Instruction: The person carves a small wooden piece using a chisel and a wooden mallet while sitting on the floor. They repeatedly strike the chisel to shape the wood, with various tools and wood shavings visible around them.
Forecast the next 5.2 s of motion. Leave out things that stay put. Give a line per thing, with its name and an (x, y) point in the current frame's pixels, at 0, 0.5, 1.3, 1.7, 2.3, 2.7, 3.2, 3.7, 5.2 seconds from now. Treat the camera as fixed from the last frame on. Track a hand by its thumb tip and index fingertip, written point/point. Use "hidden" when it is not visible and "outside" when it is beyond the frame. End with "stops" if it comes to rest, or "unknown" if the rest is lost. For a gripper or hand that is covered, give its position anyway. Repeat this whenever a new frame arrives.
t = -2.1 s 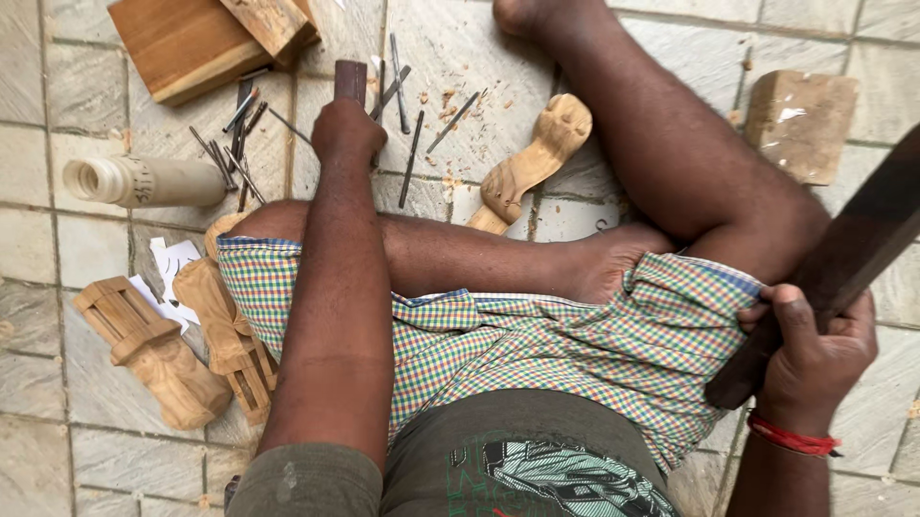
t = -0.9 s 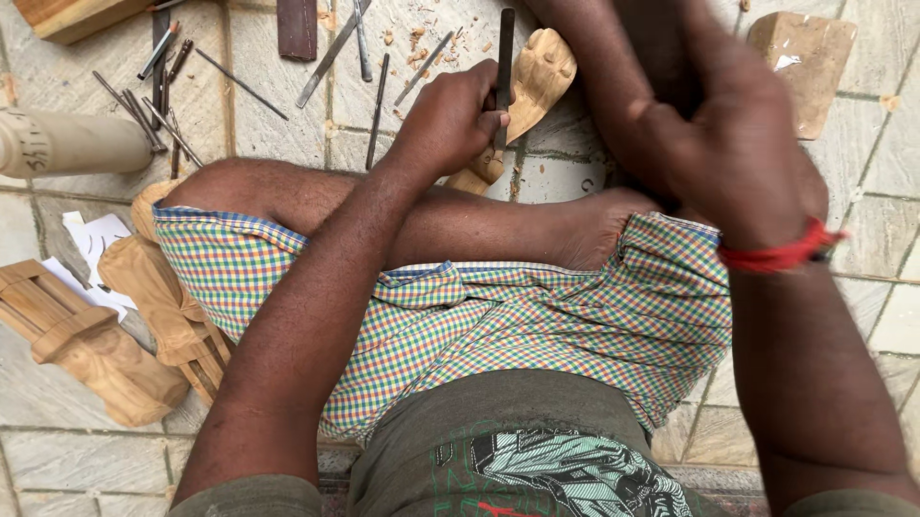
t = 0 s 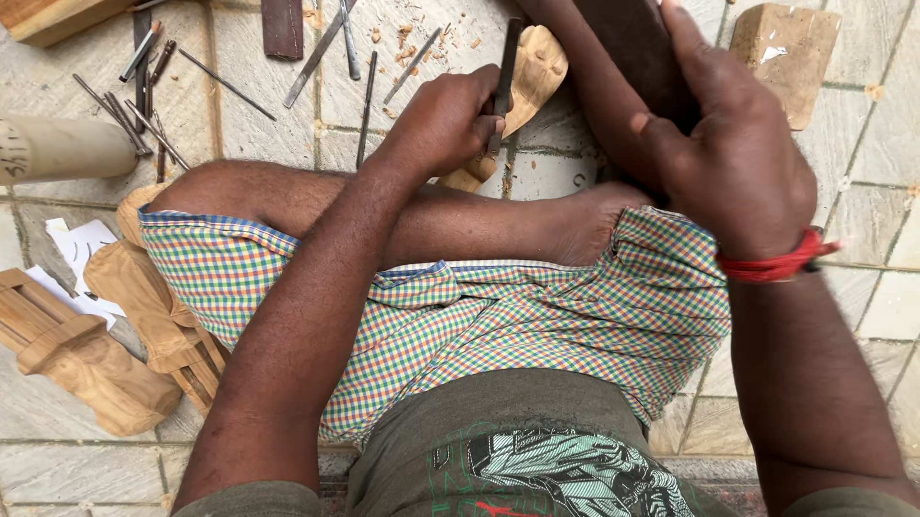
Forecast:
dark wooden mallet: (640, 50) (652, 73) (590, 56) (645, 52) (631, 60) (597, 68) (642, 84) (594, 76) (750, 153)
wide flat steel chisel: (505, 86) (487, 90) (511, 90) (509, 86) (515, 91) (513, 98) (491, 85) (511, 98) (563, 125)
left hand: (655, 215)/(663, 228) (665, 215)/(674, 227) (507, 117)/(498, 102) (504, 121)/(495, 108) (504, 125)/(497, 109) (503, 129)/(495, 113) (495, 115)/(482, 100) (506, 121)/(496, 105) (598, 95)/(581, 120)
right hand: (641, 131)/(657, 22) (641, 159)/(690, 44) (638, 145)/(653, 39) (633, 110)/outside (628, 145)/(652, 43) (623, 162)/(647, 54) (641, 172)/(687, 70) (624, 161)/(652, 55) (667, 214)/(740, 170)

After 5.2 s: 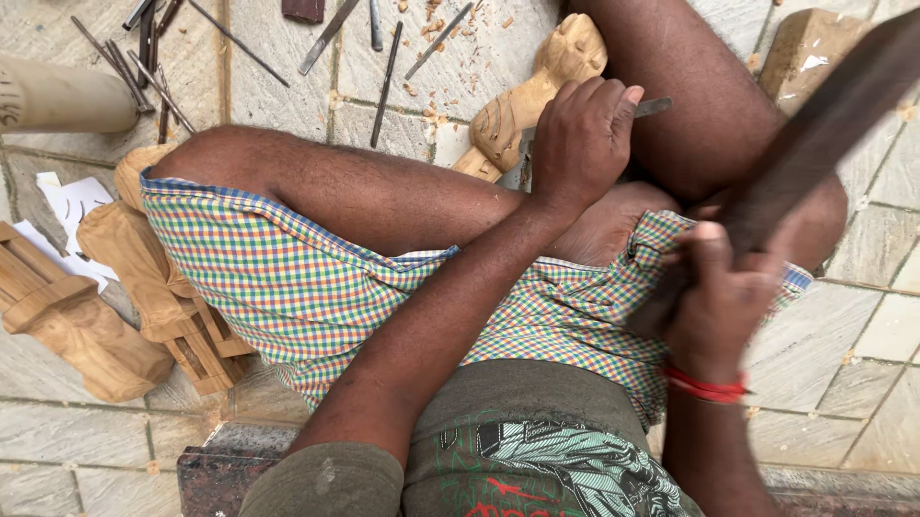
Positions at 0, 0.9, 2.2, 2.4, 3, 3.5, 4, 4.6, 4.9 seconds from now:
dark wooden mallet: (791, 172) (689, 166) (724, 146) (733, 156) (687, 138) (745, 146) (689, 134) (747, 131) (738, 139)
wide flat steel chisel: (597, 119) (591, 127) (604, 116) (593, 105) (590, 98) (609, 97) (591, 85) (586, 83) (584, 69)
left hand: (638, 92)/(614, 116) (627, 96)/(604, 123) (651, 88)/(621, 115) (647, 69)/(620, 103) (637, 60)/(616, 95) (666, 77)/(637, 98) (643, 45)/(618, 81) (647, 46)/(618, 81) (639, 25)/(616, 64)
right hand: (698, 226)/(775, 187) (642, 239)/(710, 173) (669, 231)/(749, 164) (680, 232)/(755, 169) (664, 226)/(732, 146) (694, 227)/(766, 158) (668, 226)/(738, 147) (696, 213)/(774, 138) (689, 219)/(763, 145)

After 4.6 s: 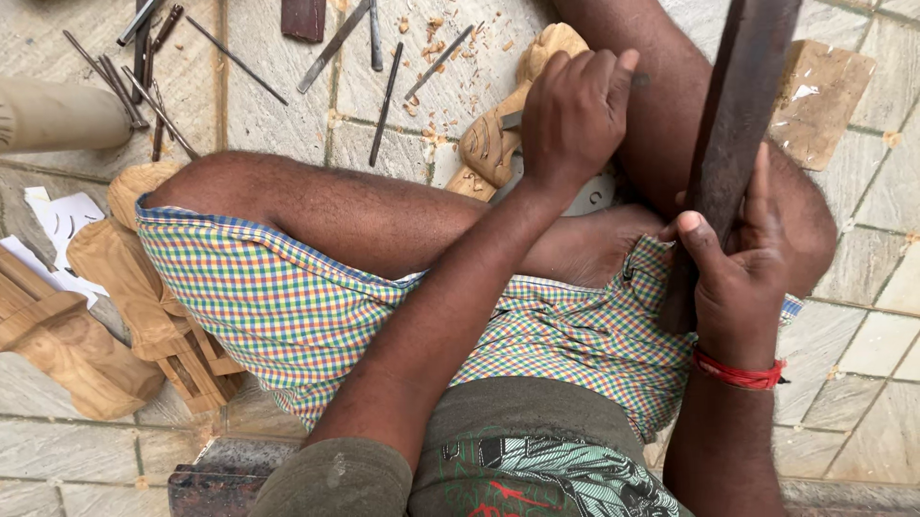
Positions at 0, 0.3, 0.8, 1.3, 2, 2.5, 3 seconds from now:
dark wooden mallet: (729, 144) (721, 150) (675, 144) (744, 161) (746, 169) (734, 167) (733, 163)
wide flat steel chisel: (574, 101) (571, 87) (569, 83) (423, 60) (339, 57) (381, 59) (381, 59)
thin dark steel chisel: (385, 103) (385, 103) (385, 103) (385, 103) (385, 103) (407, 94) (491, 64)
left hand: (632, 62)/(605, 95) (624, 42)/(603, 79) (607, 33)/(594, 67) (409, 27)/(421, 40) (350, 33)/(332, 23) (397, 119)/(370, 99) (481, 80)/(476, 42)
right hand: (682, 223)/(755, 150) (676, 228)/(744, 156) (667, 226)/(722, 142) (712, 232)/(765, 160) (728, 221)/(757, 156) (719, 217)/(757, 147) (714, 219)/(751, 149)

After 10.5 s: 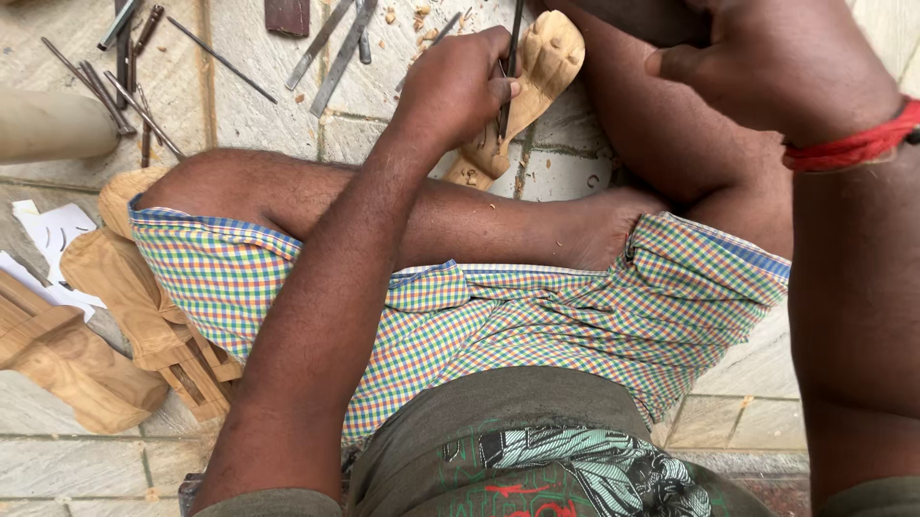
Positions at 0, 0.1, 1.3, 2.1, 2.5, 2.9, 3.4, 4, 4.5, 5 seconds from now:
dark wooden mallet: hidden (676, 19) (689, 67) (670, 90) (822, 133) (817, 262) (819, 218) (690, 41) (658, 31) (663, 42)
thin dark steel chisel: (510, 69) (510, 68) (522, 83) (545, 93) (505, 68) (378, 36) (582, 19) (541, 58) (526, 55) (534, 79)
left hand: (520, 83)/(503, 72) (519, 82)/(504, 72) (523, 100)/(517, 80) (519, 111)/(522, 92) (439, 110)/(438, 100) (360, 58)/(351, 47) (487, 50)/(480, 33) (506, 72)/(500, 42) (510, 77)/(498, 41) (510, 88)/(501, 44)

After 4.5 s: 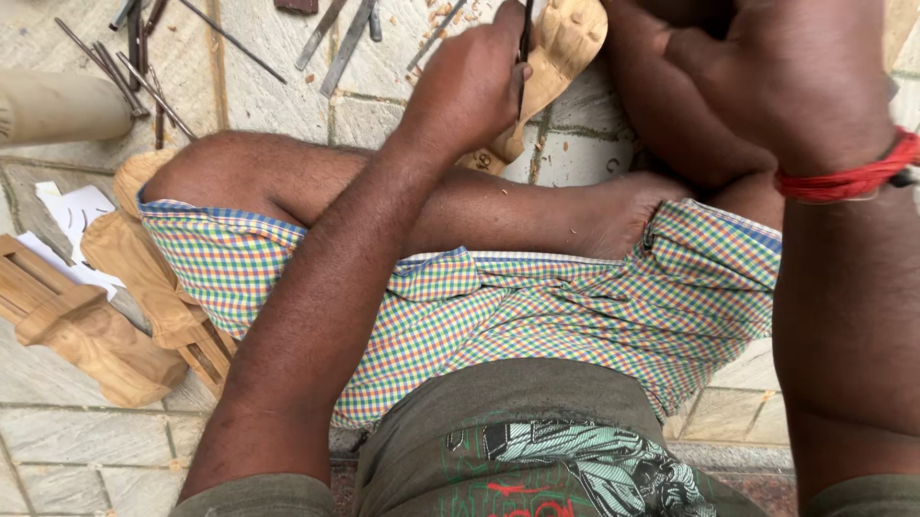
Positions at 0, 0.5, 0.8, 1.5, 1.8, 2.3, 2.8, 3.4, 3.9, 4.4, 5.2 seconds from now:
dark wooden mallet: (690, 14) (695, 27) (698, 35) (845, 321) (801, 300) (804, 288) (866, 287) (725, 35) (758, 36) (767, 36) (685, 47)
wide flat steel chisel: (346, 46) (346, 46) (346, 46) (346, 46) (346, 46) (415, 42) (606, 50) (613, 54) (617, 55) (612, 58) (619, 63)
thin dark steel chisel: (522, 55) (532, 79) (531, 77) (288, 59) (286, 11) (322, 39) stops
left hand: (529, 64)/(517, 25) (528, 75)/(520, 28) (536, 80)/(522, 50) (321, 33)/(313, 32) (308, 21)/(304, 26) (379, 36)/(359, 26) (545, 45)/(542, 30) (558, 73)/(560, 44) (553, 83)/(556, 60) stops

